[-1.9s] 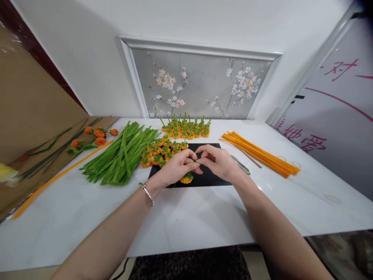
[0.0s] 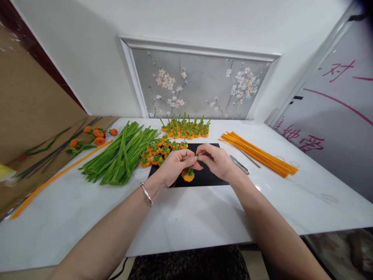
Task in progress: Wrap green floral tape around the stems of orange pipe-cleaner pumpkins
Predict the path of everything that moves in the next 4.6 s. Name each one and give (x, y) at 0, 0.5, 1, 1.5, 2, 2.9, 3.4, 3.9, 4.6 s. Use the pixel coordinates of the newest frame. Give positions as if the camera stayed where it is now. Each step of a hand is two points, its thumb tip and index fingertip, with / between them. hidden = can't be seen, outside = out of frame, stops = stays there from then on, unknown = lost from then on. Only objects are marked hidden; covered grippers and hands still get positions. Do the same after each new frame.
orange pipe-cleaner pumpkin: (188, 175) (184, 174) (178, 174) (183, 176) (184, 176) (189, 179) (189, 177) (190, 176) (192, 179)
metal thread snips: (240, 165) (236, 162) (233, 160) (195, 164) (196, 171) hidden hidden (191, 162) (191, 164)
left hand: (198, 158)/(195, 162) (194, 154)/(190, 159) (192, 159)/(190, 160) (190, 158)/(187, 157) (189, 161)/(187, 161) (191, 161)/(187, 161) (190, 160)/(187, 159) (191, 160)/(186, 159) (192, 162)/(188, 161)
right hand: (201, 157)/(197, 157) (231, 153)/(233, 150) (238, 162)/(238, 160) (192, 156)/(190, 167) (190, 165)/(194, 173) unknown

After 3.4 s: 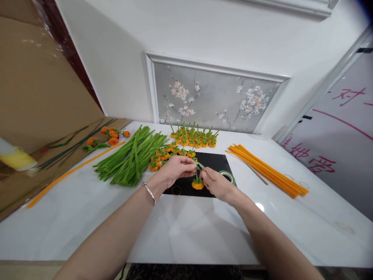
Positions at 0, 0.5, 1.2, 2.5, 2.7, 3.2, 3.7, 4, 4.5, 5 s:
orange pipe-cleaner pumpkin: (198, 184) (199, 184) (200, 187) (195, 186) (196, 185) (195, 187) (198, 187) (196, 186) (195, 194) (195, 192)
metal thread snips: hidden (200, 170) (200, 172) (228, 165) (231, 165) hidden hidden hidden hidden hidden
left hand: (200, 167)/(196, 166) (200, 168)/(196, 166) (202, 170)/(198, 168) (206, 169)/(202, 167) (208, 172)/(202, 165) (206, 174)/(204, 162) (209, 178)/(205, 157) (209, 177)/(207, 159) (209, 180)/(212, 160) (210, 180)/(213, 162)

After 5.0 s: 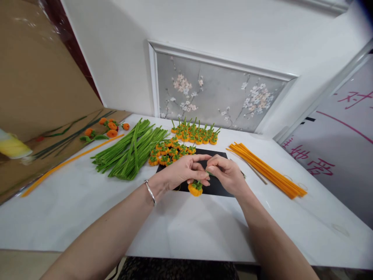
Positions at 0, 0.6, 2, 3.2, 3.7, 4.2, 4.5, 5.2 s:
orange pipe-cleaner pumpkin: (195, 188) (195, 187) (202, 191) (205, 189) (202, 144) (187, 136) (181, 137) hidden
left hand: (211, 176)/(214, 159) (210, 171)/(211, 153) (212, 178)/(213, 155) (213, 180)/(215, 163) (220, 183)/(220, 185) (218, 183)/(216, 186) (217, 184)/(217, 188) (214, 186)/(216, 191)
right hand: (209, 167)/(209, 172) (217, 159)/(213, 167) (206, 169)/(209, 174) (213, 167)/(215, 174) (219, 141)/(218, 142) (191, 129)/(187, 130) (183, 133)/(183, 133) (186, 129)/(180, 124)

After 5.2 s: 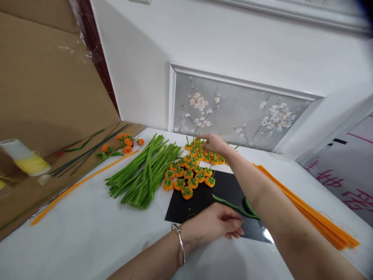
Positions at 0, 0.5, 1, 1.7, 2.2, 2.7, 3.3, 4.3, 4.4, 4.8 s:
orange pipe-cleaner pumpkin: hidden hidden hidden (232, 160) (237, 174) (240, 176) stops
orange pipe-cleaner pumpkin: hidden hidden hidden (223, 157) (226, 169) (229, 169) stops
orange pipe-cleaner pumpkin: (210, 181) (210, 181) (210, 181) (210, 181) (210, 181) (210, 181) (210, 175) (190, 152) (190, 150) hidden
left hand: (245, 223)/(247, 229) (251, 222)/(243, 229) (250, 222)/(243, 231) (249, 222)/(244, 223) (245, 220)/(243, 219) (245, 221)/(244, 220) (252, 224)/(244, 223) (250, 223)/(243, 228) (251, 223)/(242, 227) (248, 223)/(244, 223)
right hand: (204, 146)/(198, 140) (195, 147)/(195, 142) (193, 147)/(194, 144) (232, 144)/(225, 145) (234, 163)/(228, 163) (227, 161)/(223, 157) (208, 162)/(210, 159) (189, 149)/(189, 145) (193, 146)/(191, 144) (238, 147)/(232, 147)

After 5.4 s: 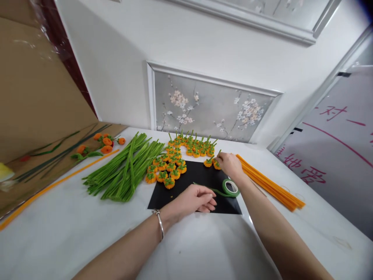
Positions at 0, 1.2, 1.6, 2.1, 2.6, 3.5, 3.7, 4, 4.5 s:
orange pipe-cleaner pumpkin: (217, 165) (196, 176) (197, 182) (202, 185) (202, 184) (203, 189) (202, 190) (203, 190) (201, 192)
left hand: (216, 195)/(217, 198) (205, 167)/(203, 171) (205, 172)/(201, 173) (207, 183)/(207, 181) (207, 184)/(205, 182) (207, 184)/(208, 184) (206, 182)/(204, 181) (207, 184)/(208, 185) (210, 187)/(206, 189)
right hand: (217, 158)/(217, 160) (202, 183)/(200, 184) (218, 176)/(217, 181) (212, 182)/(212, 186) (214, 182)/(212, 185) (210, 184)/(209, 183) (210, 185)/(207, 186) stops

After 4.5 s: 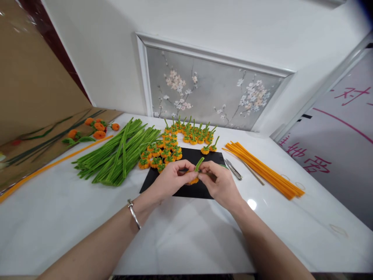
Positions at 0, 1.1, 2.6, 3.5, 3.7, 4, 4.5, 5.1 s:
orange pipe-cleaner pumpkin: (193, 180) (191, 186) (198, 171) (197, 192) (196, 192) (196, 186) (195, 186) (191, 184)
left hand: (200, 174)/(196, 176) (192, 156)/(197, 180) (204, 176)/(201, 163) (204, 187)/(196, 186) (203, 188)/(198, 188) (203, 183)/(200, 185) (204, 183)/(197, 183) (198, 182)/(195, 186)
right hand: (201, 174)/(199, 173) (197, 181)/(195, 182) (207, 170)/(205, 173) (201, 183)/(198, 174) (204, 181)/(201, 177) (207, 175)/(203, 175) (205, 175)/(201, 175) (203, 179)/(200, 182)

